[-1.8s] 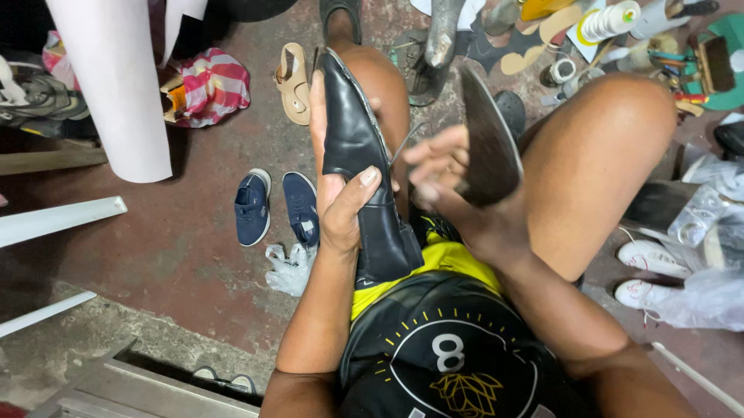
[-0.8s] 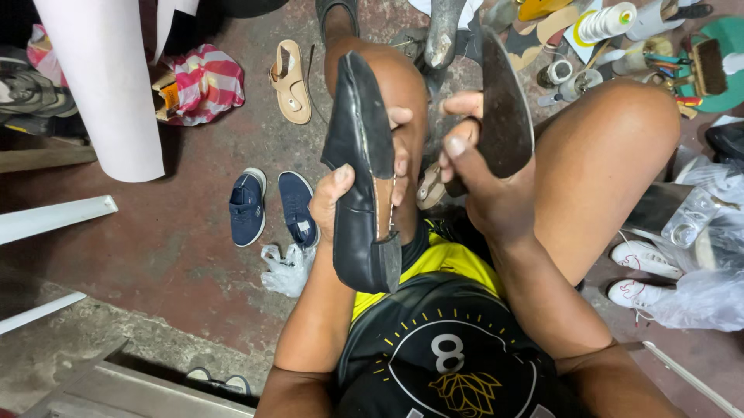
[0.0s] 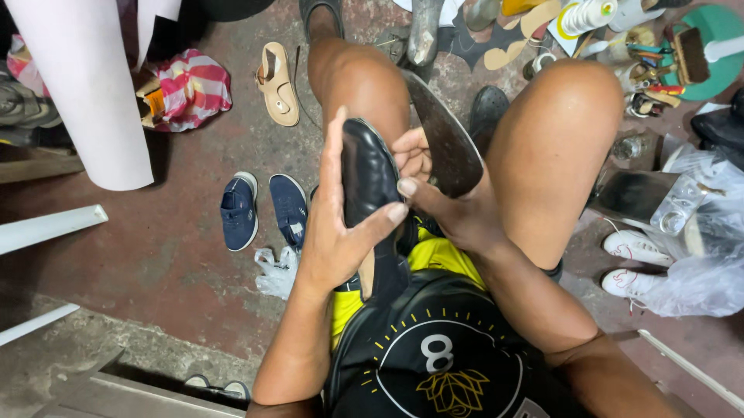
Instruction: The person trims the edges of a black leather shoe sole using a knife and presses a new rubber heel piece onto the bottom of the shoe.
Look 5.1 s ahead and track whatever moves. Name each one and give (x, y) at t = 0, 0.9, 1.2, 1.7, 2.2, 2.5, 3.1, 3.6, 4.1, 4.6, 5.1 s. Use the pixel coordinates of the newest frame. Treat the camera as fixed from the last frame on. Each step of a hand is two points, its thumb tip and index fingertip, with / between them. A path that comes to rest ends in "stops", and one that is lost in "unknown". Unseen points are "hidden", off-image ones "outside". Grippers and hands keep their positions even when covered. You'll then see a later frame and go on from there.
black leather shoe: (372, 200) (357, 239) (360, 224) (422, 212) (470, 199) (477, 198) (468, 197) (466, 196) (467, 196) (468, 193) (470, 199)
wide curved-blade knife: (448, 142) (453, 157) (491, 142) (470, 224) (508, 212) (513, 210) (504, 194) (500, 195) (505, 189) (527, 201) (506, 208)
left hand: (397, 213)/(340, 118) (363, 210)/(334, 138) (365, 193)/(330, 127) (443, 170)/(417, 92) (492, 149)/(461, 75) (500, 149)/(471, 78) (488, 146)/(465, 84) (487, 142)/(463, 86) (491, 144)/(463, 83) (493, 147)/(466, 85) (490, 152)/(456, 80)
right hand: (404, 186)/(403, 146) (476, 140)/(416, 145) (452, 175)/(445, 158) (458, 191)/(465, 155) (495, 175)/(511, 132) (502, 176)/(518, 133) (496, 161)/(512, 117) (503, 158)/(512, 116) (498, 156)/(513, 113) (512, 161)/(520, 133) (498, 171)/(507, 129)

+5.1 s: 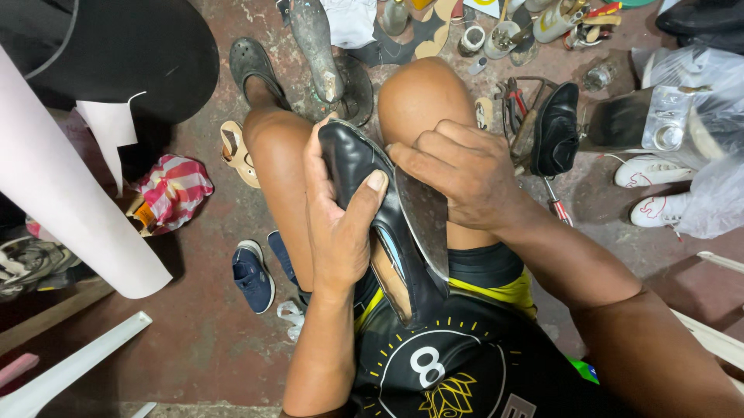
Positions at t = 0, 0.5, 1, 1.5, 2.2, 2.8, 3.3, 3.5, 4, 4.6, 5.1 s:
wide curved-blade knife: (424, 217) (429, 217) (421, 198) (420, 205) (414, 184) (416, 198) (417, 192) (415, 185) (415, 198) (415, 201) (412, 186)
left hand: (379, 178)/(335, 121) (390, 179)/(340, 122) (387, 175)/(340, 120) (385, 173)/(342, 121) (385, 177)/(340, 121) (383, 176)/(343, 126) (387, 179)/(344, 127) (387, 178)/(342, 127) (385, 181)/(343, 129) (391, 181)/(350, 129) (391, 183)/(352, 131)
right hand: (407, 185)/(394, 148) (407, 187)/(401, 144) (401, 171)/(396, 131) (397, 175)/(394, 135) (405, 157)/(394, 125) (397, 174)/(389, 134) (400, 161)/(392, 129) (398, 164)/(394, 128) (399, 168)/(388, 132) (392, 171)/(386, 132) (387, 163)/(386, 123)

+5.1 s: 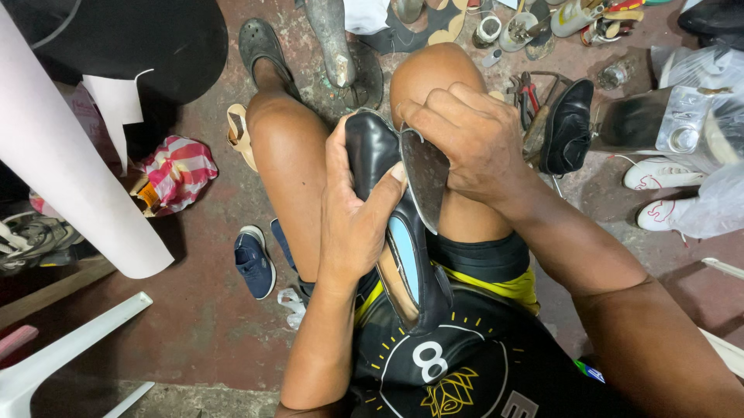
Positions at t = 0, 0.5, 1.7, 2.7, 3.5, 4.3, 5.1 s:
black leather shoe: (398, 218) (393, 221) (409, 245) (418, 263) (402, 240) (397, 257) (397, 265)
wide curved-blade knife: (424, 174) (423, 186) (525, 168) (505, 156) (449, 221) (429, 233) (425, 226)
left hand: (404, 170)/(366, 115) (400, 172)/(369, 115) (421, 227)/(383, 138) (447, 232)/(415, 175) (418, 200)/(377, 143) (392, 195)/(368, 148) (386, 192)/(375, 151)
right hand: (400, 149)/(401, 108) (404, 155)/(396, 111) (431, 197)/(430, 187) (431, 173)/(426, 174) (426, 198)/(413, 154) (401, 208)/(394, 156) (398, 190)/(388, 150)

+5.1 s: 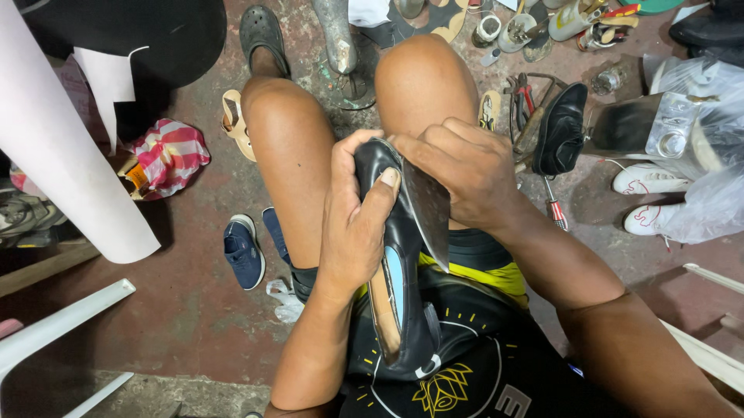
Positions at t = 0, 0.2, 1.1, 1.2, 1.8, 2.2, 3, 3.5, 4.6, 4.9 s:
black leather shoe: (398, 250) (397, 250) (392, 248) (391, 246) (401, 247) (395, 247) (402, 219) (402, 209) (416, 180) (428, 146)
wide curved-blade knife: (427, 211) (427, 214) (417, 187) (418, 203) (445, 158) (434, 221) (505, 171) (519, 169) (553, 169) (538, 152)
left hand: (390, 176)/(380, 136) (389, 176)/(379, 136) (387, 176)/(372, 135) (385, 170)/(373, 129) (405, 195)/(388, 146) (397, 196)/(373, 143) (427, 206)/(376, 122) (365, 239)/(369, 234) (402, 219)/(428, 162) (397, 169)/(423, 135)
right hand: (402, 175)/(394, 135) (401, 183)/(395, 140) (396, 161)/(390, 119) (397, 166)/(388, 127) (413, 133)/(401, 116) (408, 189)/(395, 150) (428, 198)/(419, 172) (445, 188)/(444, 168) (473, 168)/(478, 148) (487, 142)/(484, 120)

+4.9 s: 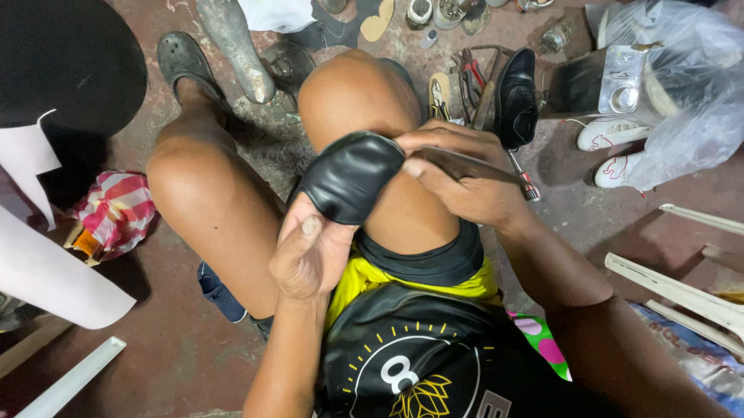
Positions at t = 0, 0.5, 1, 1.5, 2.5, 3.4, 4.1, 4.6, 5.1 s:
black leather shoe: (346, 182) (348, 160) (342, 164) (339, 165) stops
wide curved-blade knife: (463, 166) (430, 177) (424, 180) (423, 179) (418, 176) (413, 169) (410, 155) (417, 167) (412, 148)
left hand: (312, 220)/(343, 166) (299, 185)/(337, 144) (362, 178)/(350, 150) (371, 169)/(354, 147) (368, 162)/(353, 145) (368, 161)/(354, 143) (363, 161)/(352, 143) (367, 163)/(356, 147) (370, 162)/(359, 146)
right hand: (410, 163)/(400, 142) (407, 151)/(398, 111) (402, 147)/(391, 107) (403, 142)/(390, 105) (397, 141)/(390, 101) (385, 139)/(381, 98) (386, 133)/(381, 94) (389, 139)/(383, 97) (396, 127)/(389, 94)

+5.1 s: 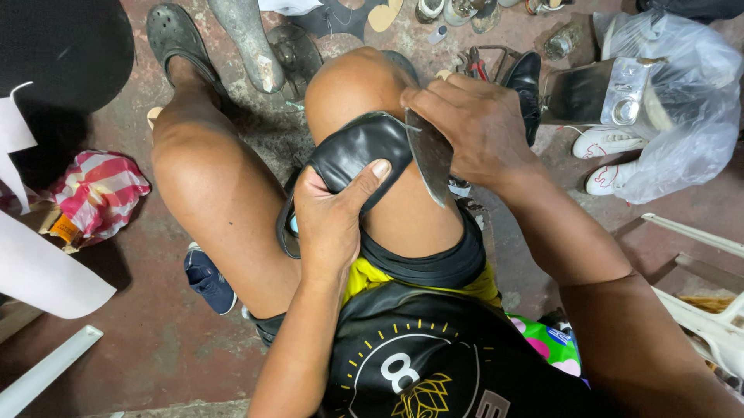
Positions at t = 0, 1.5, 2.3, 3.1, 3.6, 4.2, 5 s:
black leather shoe: (349, 166) (337, 196) (308, 207) (281, 221) (295, 209) (322, 169) (328, 160)
wide curved-blade knife: (429, 153) (515, 103) (502, 172) (477, 195) (477, 192) (478, 181) (460, 216)
left hand: (386, 167)/(375, 149) (403, 197)/(386, 183) (355, 206)/(353, 206) (363, 224)/(359, 224) (368, 211)/(359, 210) (378, 166)/(382, 176) (380, 144)/(383, 160)
right hand: (413, 132)/(408, 97) (432, 121)/(425, 120) (428, 204)/(407, 185) (412, 221)/(394, 203) (422, 185)/(412, 182) (418, 174)/(418, 170) (439, 191)/(435, 157)

